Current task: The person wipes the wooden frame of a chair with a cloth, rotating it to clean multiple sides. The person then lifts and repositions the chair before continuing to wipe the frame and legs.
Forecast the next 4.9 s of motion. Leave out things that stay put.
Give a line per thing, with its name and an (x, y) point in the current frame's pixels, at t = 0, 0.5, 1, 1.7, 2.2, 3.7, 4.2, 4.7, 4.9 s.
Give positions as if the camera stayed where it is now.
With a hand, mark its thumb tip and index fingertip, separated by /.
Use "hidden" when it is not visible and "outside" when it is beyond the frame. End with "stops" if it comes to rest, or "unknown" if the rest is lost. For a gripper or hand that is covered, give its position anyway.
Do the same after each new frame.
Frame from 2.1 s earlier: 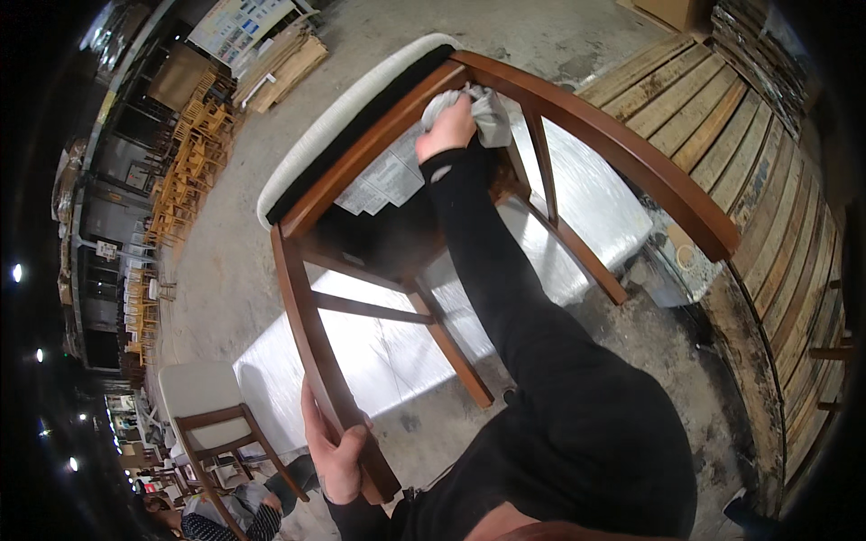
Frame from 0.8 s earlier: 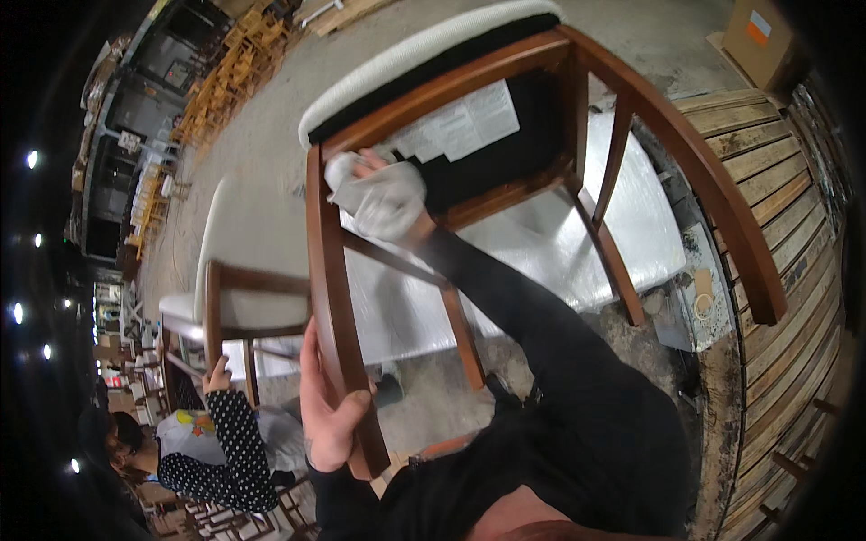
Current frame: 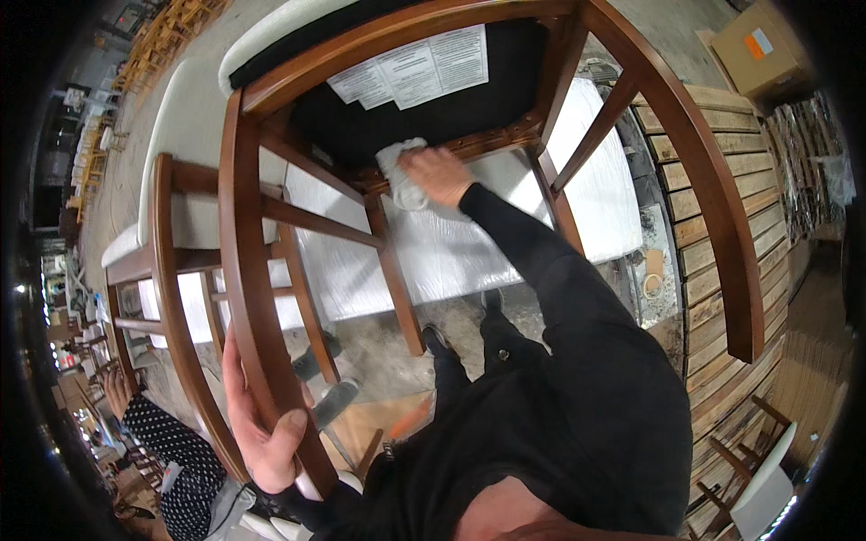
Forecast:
wooden chair with cream upholstery: (413, 115) (432, 134) (473, 189) (478, 140) (504, 192) (215, 448) (183, 449) (304, 212) (343, 162)
light grey wiping cloth: (403, 173) (363, 215) (460, 358) (556, 296) (612, 144) (426, 441) (240, 350) (274, 126) (378, 175)
left hand: (301, 413)/(236, 324) (296, 413)/(241, 327) (278, 378)/(246, 306) (272, 395)/(230, 318) (292, 362)/(264, 308) (282, 351)/(309, 319) (254, 500)/(186, 403) (273, 181)/(230, 162) (362, 191)/(360, 190)
right hand: (423, 181)/(407, 166) (375, 227)/(375, 202) (475, 363)/(475, 353) (589, 315)/(585, 293) (687, 184)/(666, 113) (408, 525)/(392, 510) (288, 481)/(199, 403) (271, 418)/(214, 343) (278, 419)/(222, 346)

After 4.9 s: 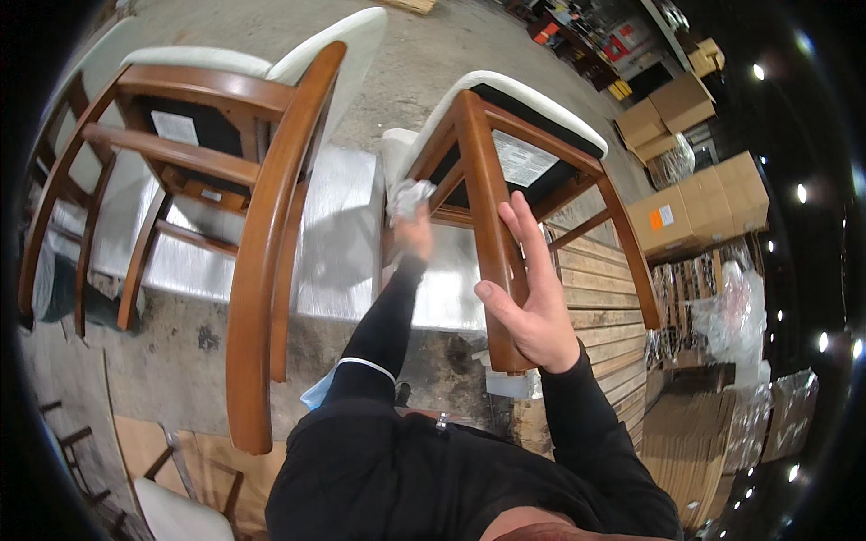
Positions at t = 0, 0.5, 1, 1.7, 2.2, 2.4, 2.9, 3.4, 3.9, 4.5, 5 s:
wooden chair with cream upholstery: (507, 176) (499, 180) (499, 180) (511, 203) (473, 181) (471, 175) (479, 185) (509, 251) (509, 282) (514, 280) (546, 271)
light grey wiping cloth: (409, 202) (348, 239) (329, 242) stops
left hand: (424, 202)/(406, 203) (361, 234)/(343, 229) (427, 223)/(425, 213) (463, 290)/(452, 256) (458, 126)/(391, 134) (445, 110)/(421, 96) (431, 73)/(394, 97) (403, 168)/(386, 196) (396, 243)/(392, 273) (413, 263)/(415, 283) (457, 239)/(445, 256)
right hand: (481, 289)/(519, 203) (473, 280)/(498, 208) (492, 345)/(500, 300) (509, 430)/(507, 421) (653, 220)/(648, 216) (590, 185)/(592, 181) (599, 215)/(599, 208) (602, 306)/(609, 292) (619, 323)/(625, 298) (624, 318)/(624, 297) (626, 297)/(615, 290)

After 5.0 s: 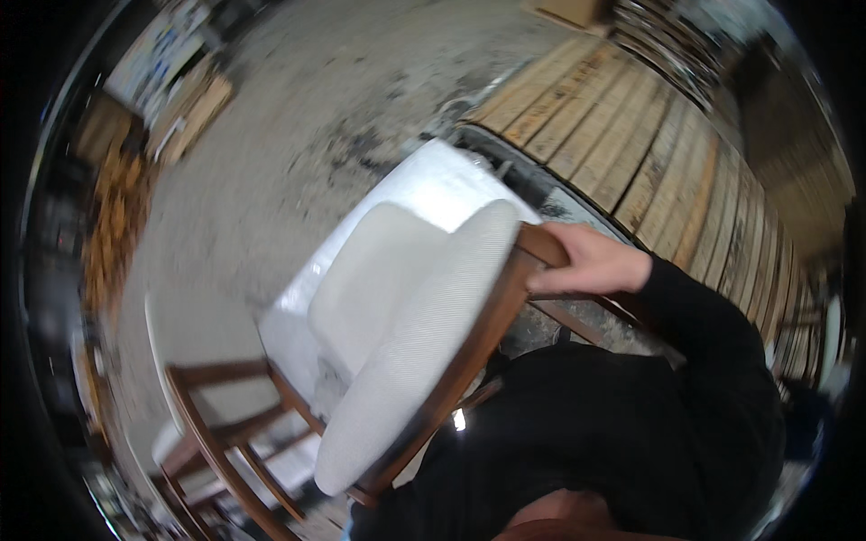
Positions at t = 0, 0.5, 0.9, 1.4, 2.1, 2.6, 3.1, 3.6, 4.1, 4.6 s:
wooden chair with cream upholstery: (426, 331) (589, 246) (781, 186) (739, 106) (716, 131) (708, 145) stops
light grey wiping cloth: (329, 383) (329, 383) (329, 383) (329, 383) (329, 383) (329, 383) (329, 383) (334, 380) (265, 427) (307, 520)
left hand: (370, 329)/(387, 334) (455, 213)/(464, 222) (652, 60)/(625, 85) (666, 7)/outside (656, 68)/(640, 61) (639, 341)/(626, 348) (466, 497)/(479, 500) outside outside outside
right hand: (536, 287)/(532, 255) (719, 200)/(652, 189) (820, 208)/(790, 175) (772, 130)/(759, 118) (731, 135)/(726, 133) (635, 312)/(629, 312) (524, 308)/(524, 307) (359, 408)/(331, 398) (266, 468)/(254, 439) (298, 526)/(275, 516)

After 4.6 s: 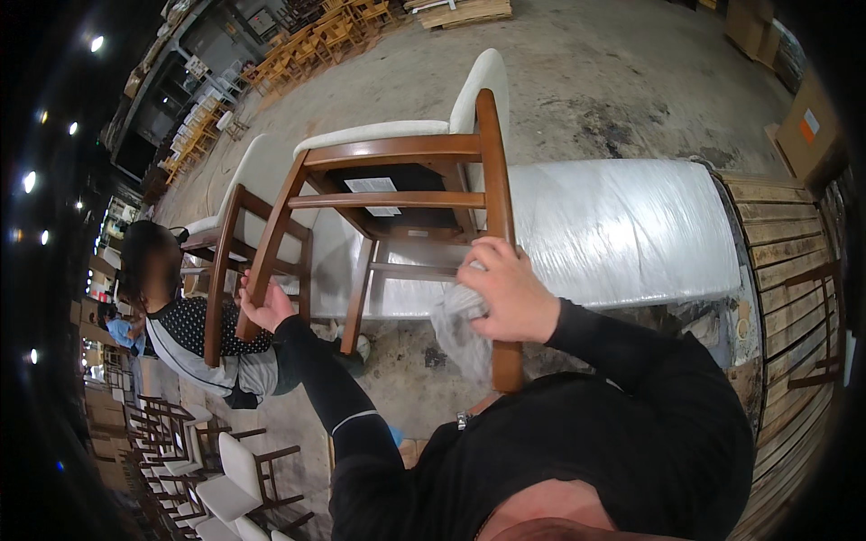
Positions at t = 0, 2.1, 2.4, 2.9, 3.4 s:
light grey wiping cloth: (464, 329) (724, 202) (759, 198) (791, 190) (779, 145)
wooden chair with cream upholstery: (406, 189) (573, 158) (614, 159) (657, 155) (688, 149)
left hand: (235, 287)/(237, 275) (516, 148)/(515, 156) (596, 143)/(590, 145) (677, 127)/(664, 128) (731, 231)/(717, 173)
right hand: (478, 317)/(466, 284) (722, 155)/(712, 159) (759, 159)/(751, 162) (790, 166)/(774, 157) (785, 169)/(779, 153)

